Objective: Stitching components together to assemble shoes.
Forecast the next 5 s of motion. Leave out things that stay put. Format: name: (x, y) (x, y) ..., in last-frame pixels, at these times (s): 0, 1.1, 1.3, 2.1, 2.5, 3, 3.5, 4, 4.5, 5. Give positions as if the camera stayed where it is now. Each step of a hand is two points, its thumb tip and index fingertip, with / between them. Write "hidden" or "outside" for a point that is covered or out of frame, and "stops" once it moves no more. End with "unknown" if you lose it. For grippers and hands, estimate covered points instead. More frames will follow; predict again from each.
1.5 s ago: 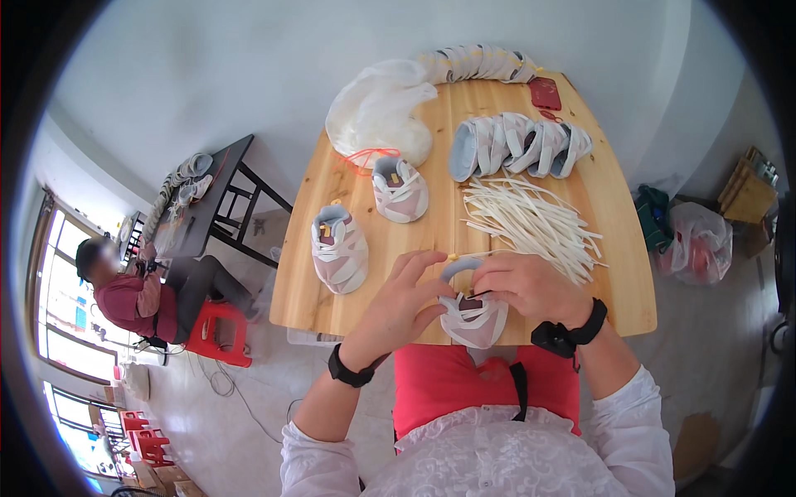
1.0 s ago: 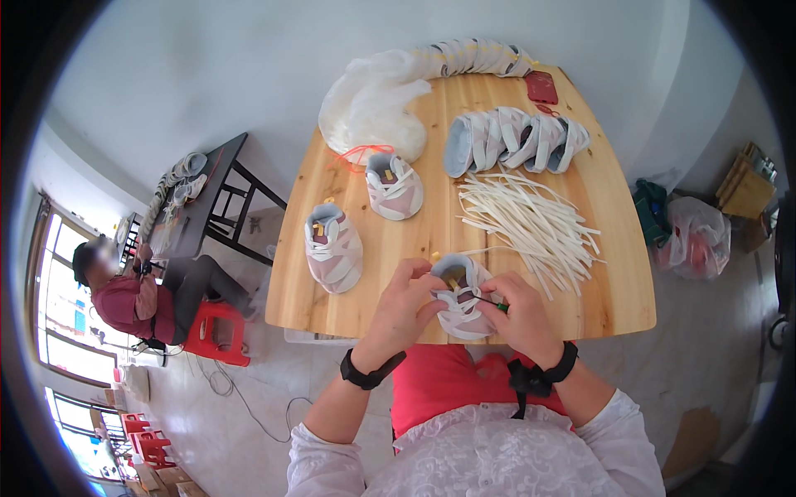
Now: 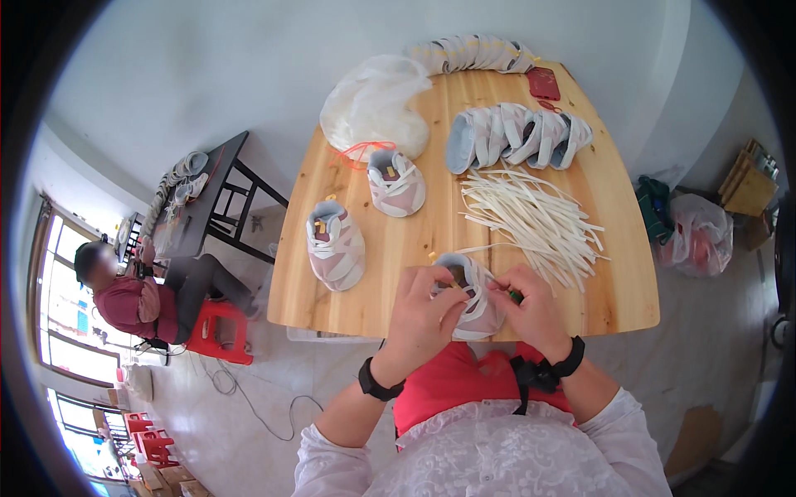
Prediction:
white and pink shoe upper: (473, 298) (474, 299) (478, 306) (480, 323) (484, 313) (460, 295) (458, 304) (466, 301) (463, 306) (448, 273)
green-handled lacing awl: (509, 292) (505, 293) (506, 283) (510, 299) (520, 292) (498, 289) (477, 277) (475, 269) (470, 272) (449, 324)
left hand: (458, 307)/(461, 293) (460, 302)/(461, 297) (457, 311)/(458, 305) (452, 324)/(450, 319) (432, 327)/(447, 314) (424, 308)/(429, 300) (441, 292)/(445, 283) (455, 292)/(457, 287) (443, 290)/(446, 281) (423, 313)/(423, 309)
right hand: (495, 294)/(497, 284) (490, 297)/(498, 280) (488, 297)/(478, 290) (486, 317)/(469, 291) (500, 311)/(477, 285) (480, 294)/(494, 272) (464, 278)/(474, 266) (466, 273)/(468, 269) (463, 282)/(470, 275) (446, 321)/(441, 304)

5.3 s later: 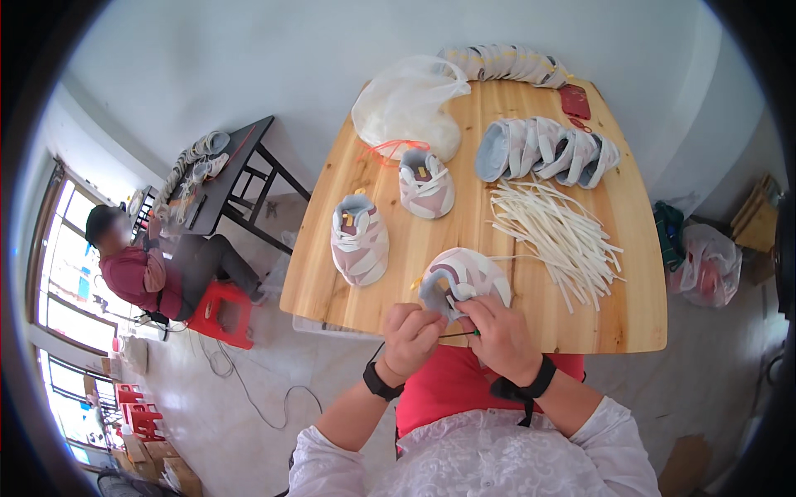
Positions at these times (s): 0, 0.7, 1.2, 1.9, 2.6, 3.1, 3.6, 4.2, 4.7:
white and pink shoe upper: (466, 282) (451, 295) (447, 297) (449, 311) (460, 290) (463, 283) (450, 281) (448, 283) (455, 290)
green-handled lacing awl: (463, 333) (448, 339) (474, 343) (464, 329) (459, 314) (461, 305) (442, 309) (441, 316) (451, 320)
left hand: (441, 324)/(441, 326) (439, 329)/(429, 328) (438, 325)/(422, 320) (440, 333)/(429, 327) (436, 307)/(431, 307) (442, 307)/(435, 305) (431, 311)/(430, 313) stops
right hand: (466, 323)/(462, 307) (457, 331)/(451, 325) (464, 331)/(459, 323) (464, 327)/(457, 308) (468, 303)/(468, 289) (459, 309)/(464, 302) (447, 314)/(450, 310) (446, 319)/(449, 317) (451, 337)/(449, 328)

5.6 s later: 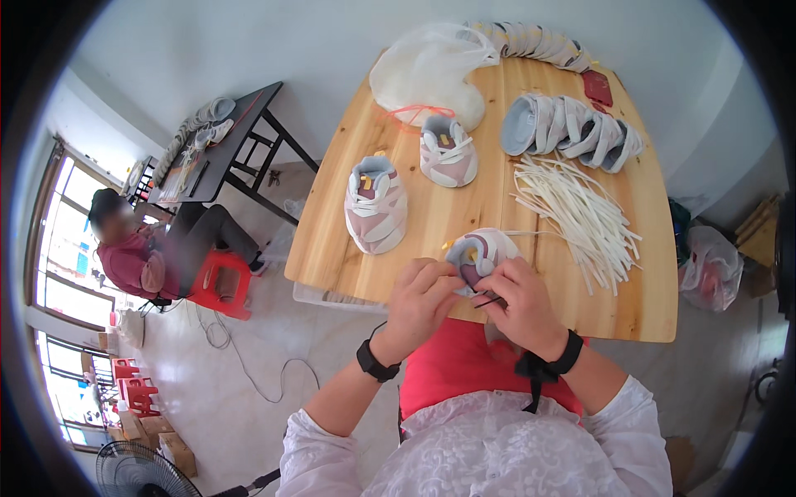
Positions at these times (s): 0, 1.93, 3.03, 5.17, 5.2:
white and pink shoe upper: (480, 260) (494, 285) (492, 277) (539, 296) (537, 298)
green-handled lacing awl: (489, 302) (509, 260) (493, 238) hidden hidden
left hand: (450, 293)/(457, 280) (476, 252)/(471, 237) (466, 251)/(464, 246) (488, 295)/(491, 264) (495, 298)/(500, 267)
right hand: (481, 300)/(485, 289) (501, 263)/(500, 254) (489, 252)/(494, 246) (542, 281)/(528, 270) (543, 282)/(529, 271)

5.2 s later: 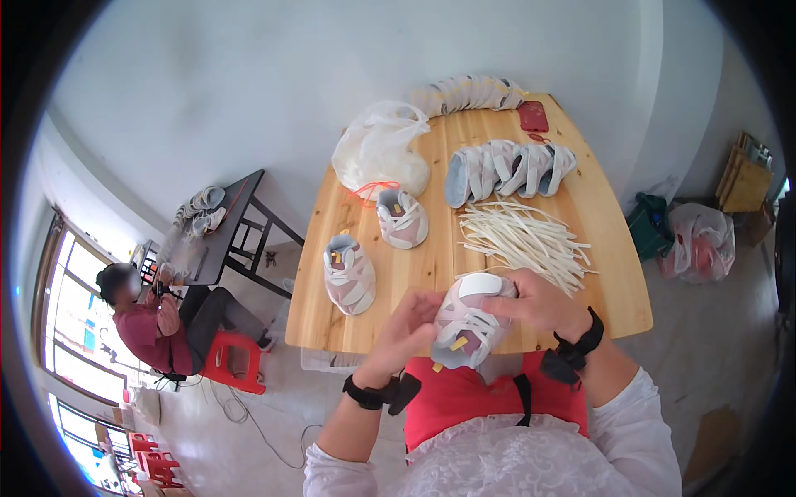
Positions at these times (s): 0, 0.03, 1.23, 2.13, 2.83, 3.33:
white and pink shoe upper: (471, 321) (472, 322) (414, 323) (348, 253) (343, 248) (343, 248)
green-handled lacing awl: hidden hidden (515, 306) hidden (511, 307) (587, 378)
left hand: (440, 330)/(438, 304) (446, 330)/(447, 305) (414, 340)/(409, 309) (167, 493)/(169, 470) outside/(407, 496) (430, 405)/(426, 397)
right hand: (479, 308)/(473, 302) (480, 309)/(472, 304) (477, 311)/(473, 294) (350, 233)/(366, 229) (496, 320)/(499, 296) (578, 383)/(578, 383)

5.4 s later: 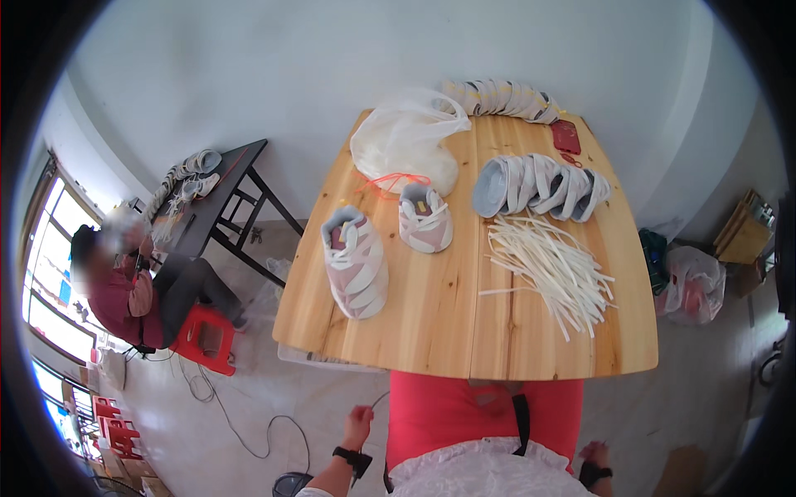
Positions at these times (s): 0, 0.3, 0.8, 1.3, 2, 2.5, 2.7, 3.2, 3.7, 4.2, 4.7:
green-handled lacing awl: hidden hidden hidden hidden hidden (556, 310) hidden hidden hidden hidden (490, 291)
white and pink shoe upper: (592, 196) (592, 196) (592, 196) (592, 196) (489, 164) (503, 301) (486, 324) (481, 373) (476, 379) (503, 362) (430, 325)
left hand: (371, 411)/(374, 413) (394, 388)/(389, 374) (367, 306)/(324, 267) (373, 338)/(347, 308) (467, 349)/(469, 343) (444, 325)/(434, 292) (443, 321)/(443, 292) (468, 369)/(470, 321) (508, 383)/(508, 351) (474, 394)/(490, 374) (420, 336)/(416, 314)
right hand: (599, 439)/(590, 444) (682, 364)/(671, 362) (609, 332)/(606, 335) (571, 249)/(578, 231) (514, 160)/(516, 169) (530, 311)/(518, 310) (504, 359)/(492, 351) (509, 360)/(502, 322) (517, 347)/(497, 345) (534, 320)/(526, 316) (497, 300)/(500, 291)

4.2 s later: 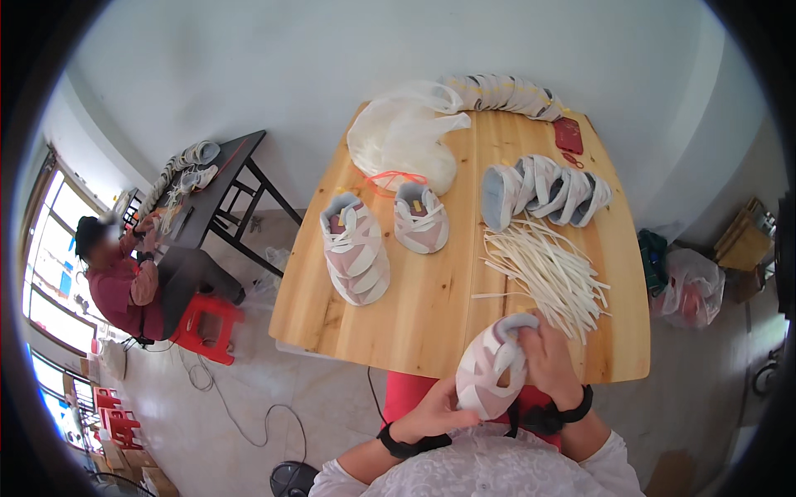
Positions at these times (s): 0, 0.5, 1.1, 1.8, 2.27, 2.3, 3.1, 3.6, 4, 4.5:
green-handled lacing awl: hidden (486, 295) (485, 327) (475, 339) (471, 341) (462, 343) stops
white and pink shoe upper: (494, 368) (424, 327) (449, 327) (447, 329) (445, 331) (445, 331) (448, 329) (448, 329) (454, 320) (455, 322)
white shoelace: (498, 294) (486, 299) (456, 335) (520, 330) (520, 336) (520, 335) (521, 340) (529, 344) (519, 351) (530, 366)
left hand: (464, 399)/(481, 380) (415, 338)/(411, 316) (441, 340)/(437, 316) (446, 345)/(445, 328) (438, 342)/(437, 327) (438, 342)/(437, 327) (441, 343)/(440, 329) (440, 342)/(438, 328) (446, 342)/(444, 335) (447, 345)/(447, 342)
right hand: (526, 329)/(519, 324) (492, 304)/(495, 295) (465, 336)/(471, 336) (462, 340)/(471, 342) (471, 349)/(476, 338) (470, 352)/(474, 341) (469, 353)/(472, 348) (471, 357)/(467, 349) (467, 358)/(466, 352) (464, 353)/(466, 348)

